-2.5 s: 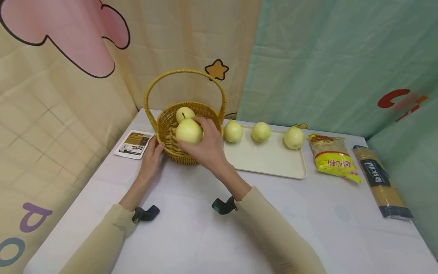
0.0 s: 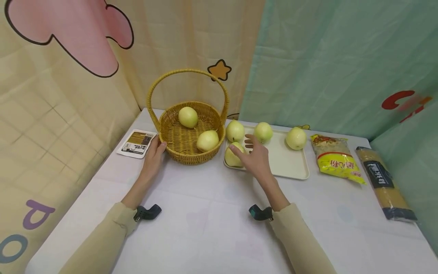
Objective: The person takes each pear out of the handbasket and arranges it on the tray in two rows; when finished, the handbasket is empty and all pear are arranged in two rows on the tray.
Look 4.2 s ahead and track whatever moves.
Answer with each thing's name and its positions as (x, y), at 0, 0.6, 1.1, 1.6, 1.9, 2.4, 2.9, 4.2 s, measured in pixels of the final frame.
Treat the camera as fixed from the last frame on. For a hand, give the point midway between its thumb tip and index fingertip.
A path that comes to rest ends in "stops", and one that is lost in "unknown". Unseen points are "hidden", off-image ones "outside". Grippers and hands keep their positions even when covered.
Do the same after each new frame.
right hand: (237, 141) (237, 138) (232, 139) (230, 140) (228, 140) (208, 131) (191, 117) (182, 107)

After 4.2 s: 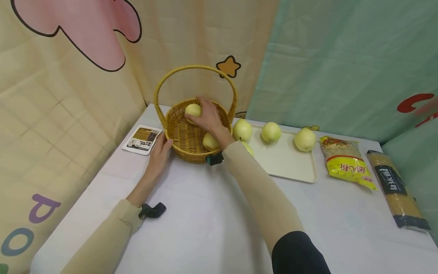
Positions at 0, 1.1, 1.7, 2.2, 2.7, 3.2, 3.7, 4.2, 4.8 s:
pale yellow-green pear: (194, 113) (192, 120) (193, 116) (199, 110) (211, 115) (239, 123) (262, 137) (272, 153) (272, 156)
right hand: (189, 104) (187, 117) (188, 114) (194, 108) (205, 111) (233, 118) (258, 132) (270, 148) (271, 152)

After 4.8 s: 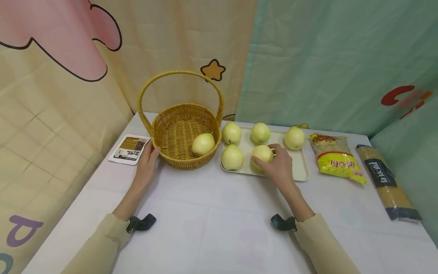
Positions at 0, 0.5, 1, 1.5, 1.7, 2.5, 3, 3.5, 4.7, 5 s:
right hand: (261, 153) (259, 152) (258, 150) (257, 152) (258, 153) (258, 149) (259, 143) (255, 143) (210, 136) (204, 136)

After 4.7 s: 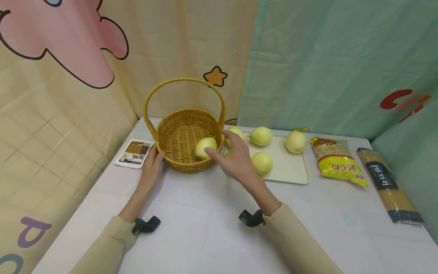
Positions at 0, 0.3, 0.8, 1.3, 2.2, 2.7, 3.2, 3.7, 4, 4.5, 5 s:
pale yellow-green pear: (206, 148) (206, 148) (206, 148) (204, 147) (198, 148) (196, 149) (197, 142) (203, 137) (220, 136) (255, 142) (284, 156)
right hand: (213, 140) (207, 139) (202, 139) (194, 142) (192, 146) (189, 148) (192, 142) (199, 136) (214, 134) (249, 140) (280, 153)

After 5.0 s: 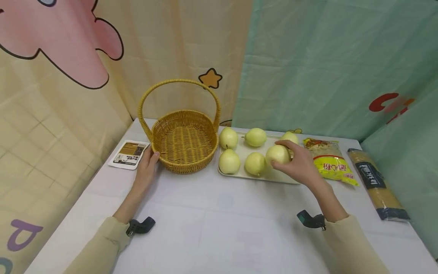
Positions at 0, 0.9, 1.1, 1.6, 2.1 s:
pale yellow-green pear: (278, 156) (289, 170) (288, 169) (291, 170) (291, 169)
right hand: (274, 153) (284, 166) (282, 165) (286, 168) (286, 162)

